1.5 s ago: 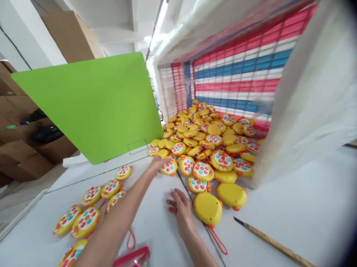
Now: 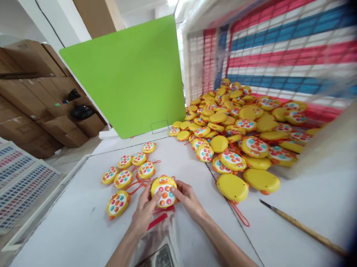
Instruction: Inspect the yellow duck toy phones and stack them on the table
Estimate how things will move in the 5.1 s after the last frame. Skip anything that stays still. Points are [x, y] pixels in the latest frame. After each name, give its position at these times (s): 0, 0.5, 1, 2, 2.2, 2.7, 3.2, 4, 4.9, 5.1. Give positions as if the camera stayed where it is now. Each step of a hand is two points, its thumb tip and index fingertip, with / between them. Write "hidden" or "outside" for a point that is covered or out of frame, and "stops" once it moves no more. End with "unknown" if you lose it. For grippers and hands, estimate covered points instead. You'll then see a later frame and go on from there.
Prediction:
yellow duck toy phone: [164, 191] [135, 168] stops
yellow duck toy phone: [233, 188] [233, 188] [207, 170] [166, 186] [165, 192] [166, 190] [164, 192] [148, 173] [120, 147] [120, 147]
yellow duck toy phone: [183, 135] [183, 135] [183, 135] [183, 135] [183, 135] [183, 135] [183, 135] [183, 135] [183, 133] [177, 147]
left hand: [162, 189]/[157, 179] [205, 185]/[203, 176] [213, 170]/[210, 168] [164, 188]/[163, 184] [165, 191]/[162, 184] [157, 185]/[162, 184] [161, 191]/[162, 186] [145, 171]/[145, 170] [186, 136]/[184, 130] [176, 142]/[175, 141]

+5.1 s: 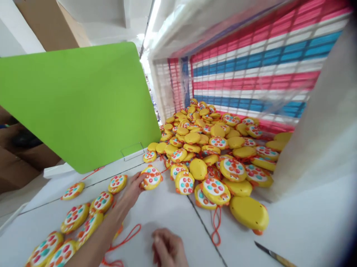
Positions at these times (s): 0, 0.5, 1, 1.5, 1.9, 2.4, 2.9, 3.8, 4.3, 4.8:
yellow duck toy phone: [151, 178] outside [139, 264] [138, 265] [140, 264] outside [139, 260] [117, 193] [124, 196] [124, 196]
yellow duck toy phone: [150, 156] [150, 156] [150, 156] [150, 156] [150, 156] [150, 156] [150, 156] [150, 156] [151, 156] [150, 181]
left hand: [148, 175]/[148, 172] [148, 228]/[148, 220] outside/[138, 245] outside/[133, 240] outside/[129, 241] [130, 259]/[129, 241] outside/[132, 242] [139, 187]/[139, 187] [151, 153]/[148, 152] [153, 184]/[146, 170]
right hand: [158, 232]/[153, 237] [156, 247]/[152, 240] [151, 253]/[147, 242] [147, 255]/[147, 253] [148, 254]/[144, 247] [145, 259]/[139, 251] [145, 261]/[145, 252] [145, 254]/[145, 255] unknown

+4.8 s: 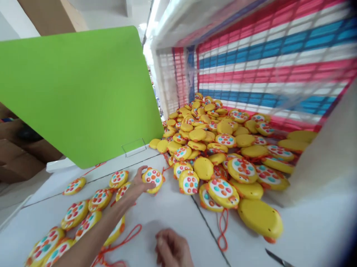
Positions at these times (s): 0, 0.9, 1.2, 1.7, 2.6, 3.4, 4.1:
yellow duck toy phone: [152, 179] outside outside outside outside outside [105, 215]
left hand: [155, 182]/[148, 167] outside/[142, 242] outside/[119, 239] outside outside outside/[123, 262] [111, 225]/[117, 225]
right hand: [163, 232]/[157, 239] outside/[138, 262] [153, 261]/[148, 259] outside outside outside [151, 258]/[150, 250]

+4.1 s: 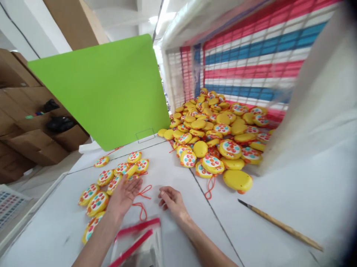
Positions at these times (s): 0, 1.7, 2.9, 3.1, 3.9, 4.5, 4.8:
yellow duck toy phone: [188, 158] [154, 200] [152, 205] [132, 172] [121, 154] stops
yellow duck toy phone: [184, 151] [184, 151] [184, 151] [184, 151] [180, 161] [158, 193] [157, 198]
left hand: [135, 176]/[138, 177] [145, 198]/[147, 191] [149, 202]/[148, 195] [129, 175]/[136, 172] [182, 159]/[178, 160] [156, 192]/[154, 187] unknown
right hand: [160, 191]/[159, 192] [157, 197]/[159, 195] [154, 198]/[158, 199] [160, 190]/[160, 192] [179, 176]/[176, 180] [162, 190]/[161, 189] [159, 194]/[158, 193]

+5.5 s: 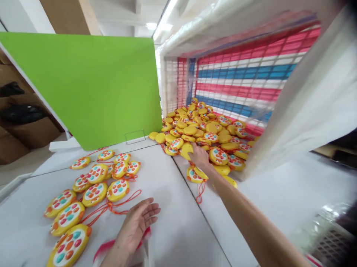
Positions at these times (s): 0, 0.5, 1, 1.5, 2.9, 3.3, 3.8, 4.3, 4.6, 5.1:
yellow duck toy phone: [187, 151] [169, 230] outside outside outside outside outside outside outside outside
wooden-handled craft knife: hidden hidden [252, 225] outside outside outside outside outside outside outside
left hand: [150, 201]/[153, 199] [160, 218]/[169, 207] outside/[149, 244] outside outside outside outside outside outside outside
right hand: [189, 153]/[191, 145] [225, 216]/[220, 200] [262, 236]/[257, 231] outside outside outside outside outside outside outside

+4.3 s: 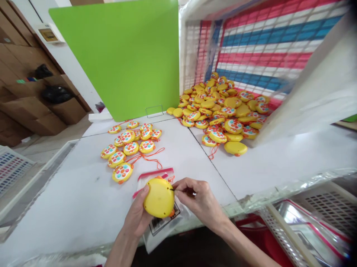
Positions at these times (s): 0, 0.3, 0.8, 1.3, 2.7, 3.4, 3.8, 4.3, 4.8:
yellow duck toy phone: [159, 197] [158, 200] [157, 199] [157, 197] [156, 192] [157, 191] [158, 191] [160, 186] [163, 185]
left hand: [152, 185]/[157, 182] [151, 186]/[155, 183] [150, 185]/[154, 183] [151, 184]/[156, 181] [153, 187]/[151, 179] [154, 187]/[154, 181] [156, 186]/[155, 180] [156, 184]/[155, 177] [161, 185]/[158, 178]
right hand: [178, 193]/[176, 197] [178, 194]/[176, 199] [176, 192]/[174, 197] [176, 191]/[174, 195] [176, 189]/[175, 195] [177, 189]/[176, 194] [178, 187]/[176, 192] stops

